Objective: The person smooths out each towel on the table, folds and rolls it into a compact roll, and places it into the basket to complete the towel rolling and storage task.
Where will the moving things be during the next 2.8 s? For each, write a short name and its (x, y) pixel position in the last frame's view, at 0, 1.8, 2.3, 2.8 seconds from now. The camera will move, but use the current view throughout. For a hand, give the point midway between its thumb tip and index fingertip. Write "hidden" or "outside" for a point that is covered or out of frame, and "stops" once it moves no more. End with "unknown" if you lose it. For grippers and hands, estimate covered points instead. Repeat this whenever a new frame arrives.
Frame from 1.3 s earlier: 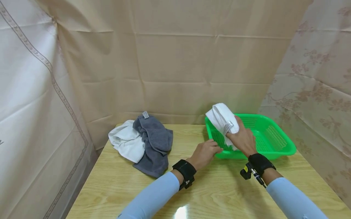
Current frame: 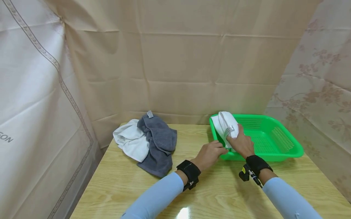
rolled white towel: (225, 127) (224, 129) (228, 134) (228, 134)
dark gray towel: (160, 144) (160, 144) (167, 151) (185, 176)
left hand: (227, 152) (220, 150) (167, 141) (187, 149)
right hand: (234, 130) (229, 134) (202, 144) (196, 141)

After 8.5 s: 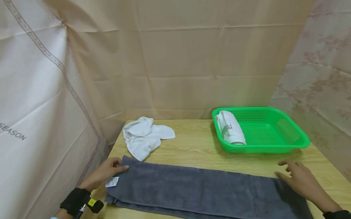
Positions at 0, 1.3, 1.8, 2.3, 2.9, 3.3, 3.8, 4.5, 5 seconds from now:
dark gray towel: (205, 191) (246, 193) (257, 193) (258, 198) (230, 189) (234, 186) (227, 189) (195, 172) (195, 169)
left hand: (127, 167) (203, 185) (213, 201) (213, 204) (197, 191) (190, 217) (185, 199) (182, 206) (185, 203)

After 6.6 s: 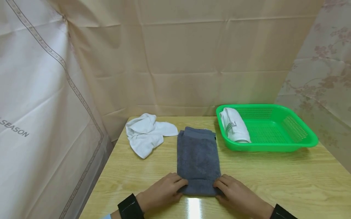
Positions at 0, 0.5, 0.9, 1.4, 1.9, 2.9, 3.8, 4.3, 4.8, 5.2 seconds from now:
left hand: (186, 189) (186, 184) (186, 177) (188, 182) (187, 179) (187, 176) (187, 178) (186, 180) (185, 176) (186, 175)
right hand: (215, 192) (215, 183) (215, 177) (213, 182) (214, 182) (214, 177) (214, 180) (214, 181) (214, 178) (214, 175)

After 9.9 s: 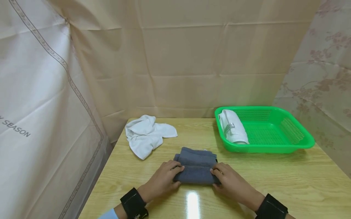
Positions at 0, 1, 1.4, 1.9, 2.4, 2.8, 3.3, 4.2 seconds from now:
dark gray towel: (196, 167) (197, 172) (197, 172) (197, 171) (198, 177) (196, 175) (194, 174) (194, 165)
left hand: (184, 175) (184, 171) (184, 174) (183, 172) (185, 170) (188, 176) (187, 173) (185, 164)
right hand: (212, 178) (212, 174) (211, 178) (212, 177) (211, 173) (210, 171) (201, 171) (204, 164)

